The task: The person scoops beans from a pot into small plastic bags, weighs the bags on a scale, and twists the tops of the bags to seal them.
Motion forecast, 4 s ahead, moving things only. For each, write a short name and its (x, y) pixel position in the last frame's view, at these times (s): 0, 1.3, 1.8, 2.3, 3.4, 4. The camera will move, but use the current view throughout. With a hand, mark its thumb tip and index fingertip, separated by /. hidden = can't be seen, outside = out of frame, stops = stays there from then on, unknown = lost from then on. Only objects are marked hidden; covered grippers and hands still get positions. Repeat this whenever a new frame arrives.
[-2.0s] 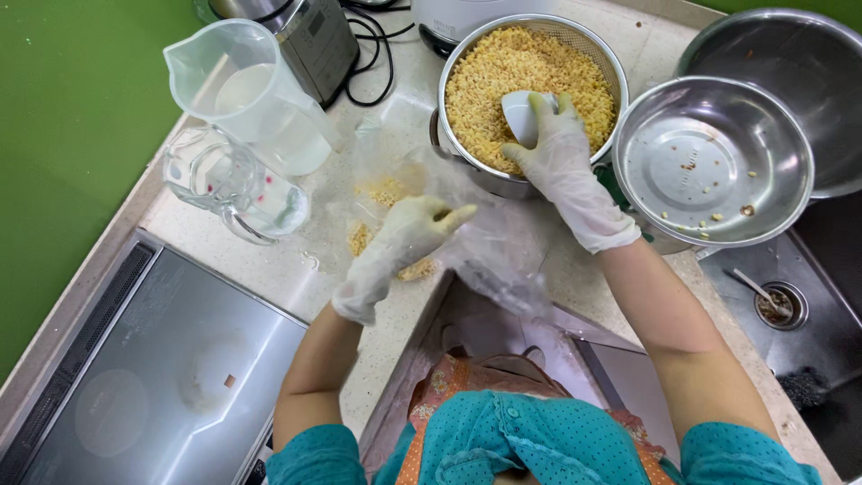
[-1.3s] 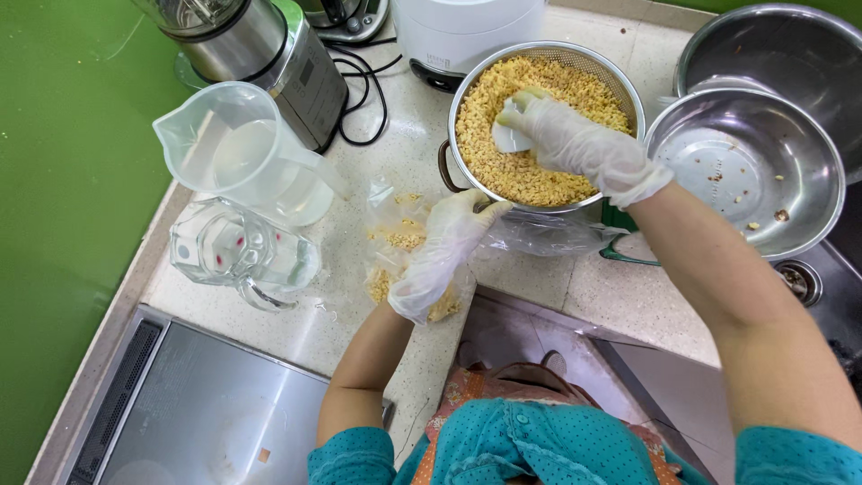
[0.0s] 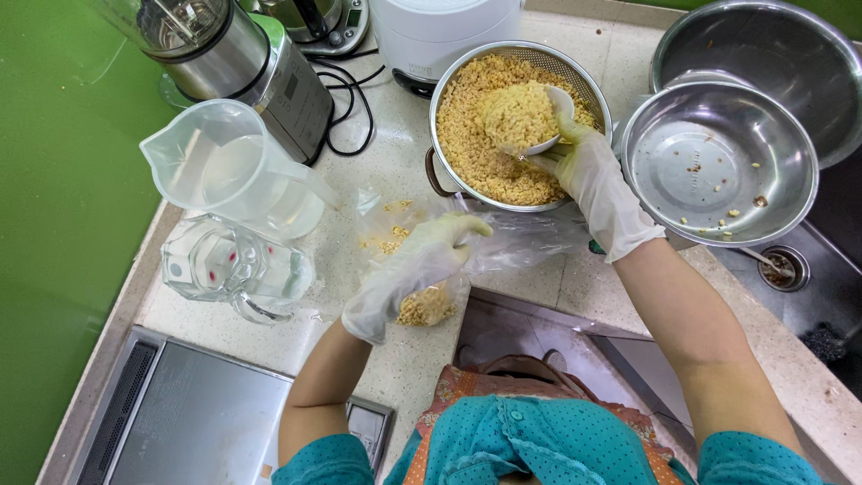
small white scoop bowl: (527, 120) outside (802, 134) (825, 142) hidden (563, 137)
clear plastic bag: (519, 242) (795, 133) (728, 182) (753, 163) (744, 159) (744, 159)
left hand: (463, 251)/(484, 233) (782, 95)/(794, 49) (711, 163)/(728, 77) (757, 167)/(770, 60) (579, 84)/(553, 42) (476, 127)/(450, 106)
right hand: (567, 112)/(553, 116) outside outside/(816, 122) (832, 150)/(832, 130) unknown

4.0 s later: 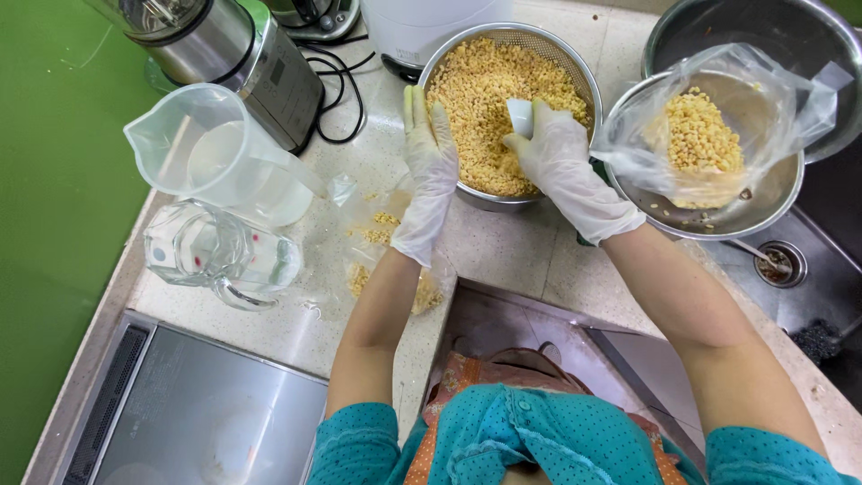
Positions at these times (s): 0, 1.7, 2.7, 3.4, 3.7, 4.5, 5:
small white scoop bowl: (523, 119) (841, 32) (764, 106) (688, 67) (661, 53) (502, 137) (502, 137)
clear plastic bag: (703, 135) (750, 138) (719, 157) (758, 161) (758, 161) (758, 161) (755, 155)
left hand: (438, 109)/(414, 88) (749, 125)/(705, 96) (662, 127)/(687, 45) (609, 33)/(592, 29) (496, 42)/(484, 21) (613, 148)/(580, 48) (723, 118)/(741, 73)
right hand: (508, 144)/(536, 114) outside (781, 107)/(810, 81) unknown

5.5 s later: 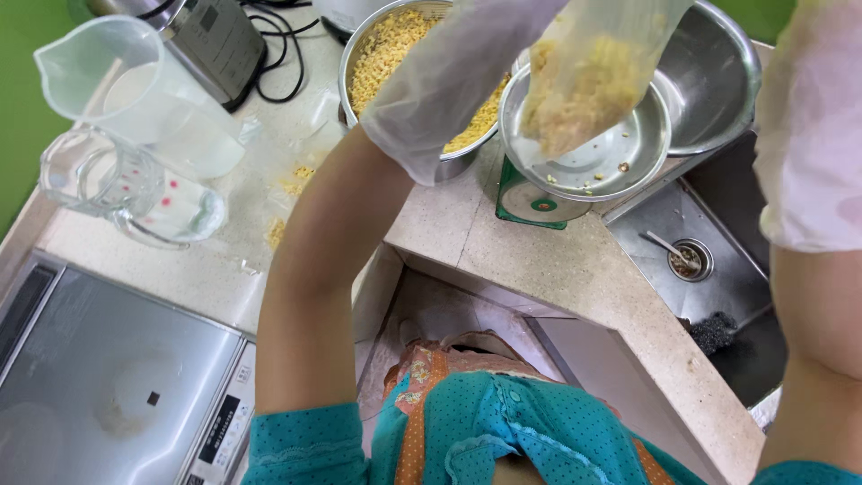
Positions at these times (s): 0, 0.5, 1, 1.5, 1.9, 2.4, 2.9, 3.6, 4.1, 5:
clear plastic bag: (589, 78) (313, 203) (266, 292) stops
clear plastic bag: hidden hidden hidden hidden hidden hidden outside (464, 54) (336, 22) (540, 192)
bunch of flat clear plastic bags: hidden hidden hidden hidden hidden hidden outside (558, 29) (569, 31) (578, 61)
left hand: (619, 16)/(615, 1) (255, 150)/(239, 127) (283, 271)/(212, 223) (437, 178)/(419, 122) (463, 148)/(439, 98) (470, 135)/(449, 87) (543, 47)/outside outside outside (524, 339)/(531, 260)
right hand: outside (430, 233)/(418, 224) (401, 257)/(391, 248) (619, 123)/(611, 96) (547, 89)/(522, 51) (547, 63)/(549, 64) outside outside (541, 84)/(539, 53) (594, 274)/(576, 263)

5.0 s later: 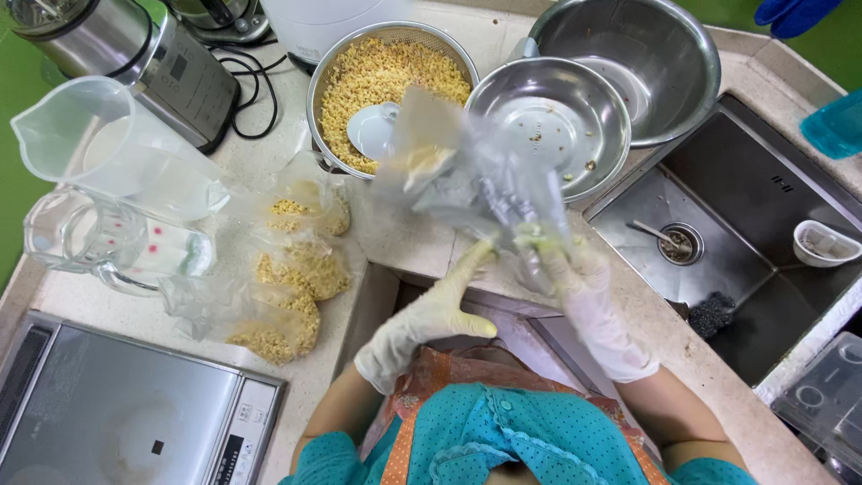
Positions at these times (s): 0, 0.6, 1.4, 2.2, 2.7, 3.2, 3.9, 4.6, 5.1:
small white scoop bowl: (376, 131) (376, 131) (376, 131) (376, 131) (355, 116) (404, 101) (361, 98) (381, 113) (386, 86)
clear plastic bag: (478, 182) (490, 233) (498, 275) (431, 278) (355, 188) (360, 170) (367, 164) (348, 157) (330, 173)
left hand: (487, 329)/(484, 250) (480, 269)/(470, 257) (444, 249)/(443, 278) (381, 266)/(391, 264) (350, 168)/(354, 180) (349, 159)/(355, 170) (354, 159)/(358, 170) (347, 154)/(353, 169) (342, 202)/(345, 190)
right hand: (540, 254)/(525, 246) (544, 288)/(554, 271) (541, 279)/(529, 256) (501, 265)/(474, 240) (335, 146)/(362, 104) (380, 106)/(403, 81) (373, 125)/(333, 98) (339, 91)/(351, 93) (371, 44)/(376, 60)

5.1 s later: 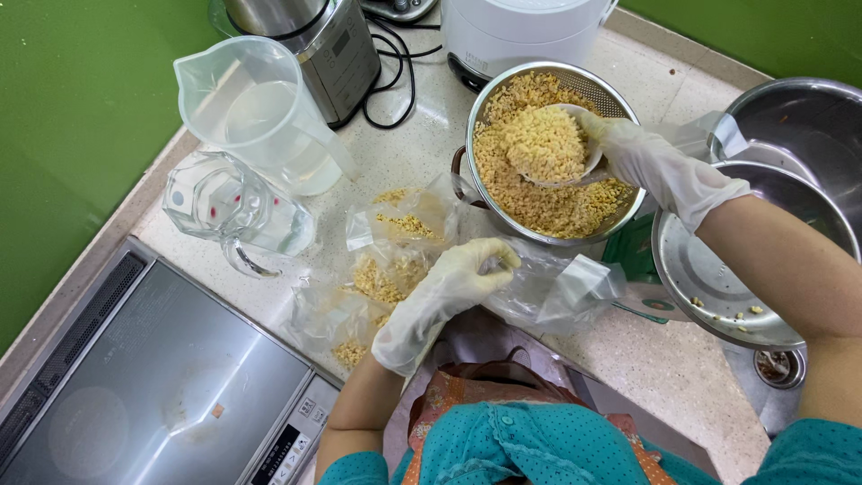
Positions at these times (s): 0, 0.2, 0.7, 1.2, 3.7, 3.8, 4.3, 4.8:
small white scoop bowl: (556, 144) (562, 132) (647, 69) outside (670, 121) (590, 131) (552, 165) (536, 151)
clear plastic bag: (555, 290) (543, 306) (731, 342) outside (765, 264) stops
left hand: (507, 280)/(511, 265) (481, 302)/(511, 280) (639, 317)/(705, 214) (858, 258)/(861, 139) (496, 146)/(446, 119) (483, 142)/(446, 121) (471, 143)/(465, 120) (474, 143)/(467, 119)
right hand: (576, 112)/(566, 122) (590, 102)/(570, 113) (742, 33)/(674, 45) outside (600, 163)/(645, 101) (565, 173)/(608, 120) (535, 183)/(571, 164) (588, 153)/(569, 155)

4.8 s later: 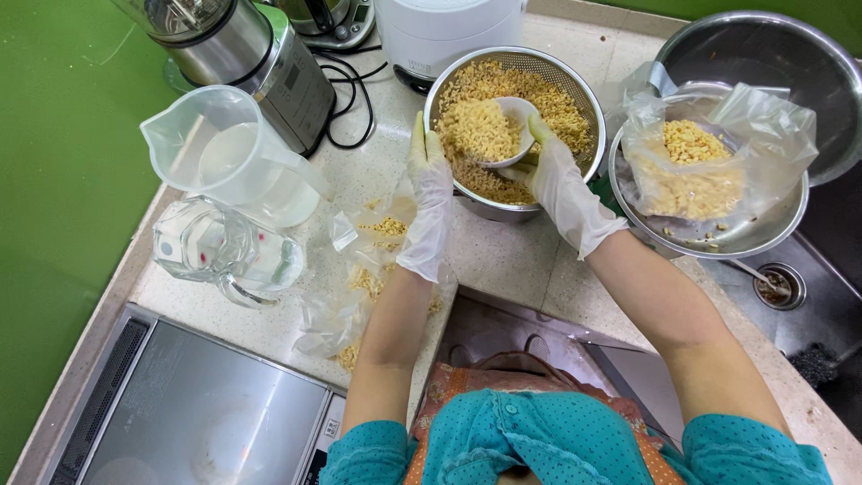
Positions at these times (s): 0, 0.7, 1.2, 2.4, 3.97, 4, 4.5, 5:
small white scoop bowl: (496, 131) (692, 28) (779, 94) (787, 134) (859, 97) (861, 96) (546, 147) (544, 175)
clear plastic bag: (703, 159) (703, 159) (723, 189) (739, 192) (803, 194) stops
left hand: (432, 132)/(421, 112) (625, 103)/(619, 59) (661, 137)/(650, 116) (707, 97)/(713, 103) (587, 47)/(576, 19) (577, 47)/(566, 21) (578, 165)/(543, 71) (785, 207)/(786, 49)
right hand: (538, 117)/(523, 125) outside outside/(800, 74) (769, 152)/(799, 108) unknown

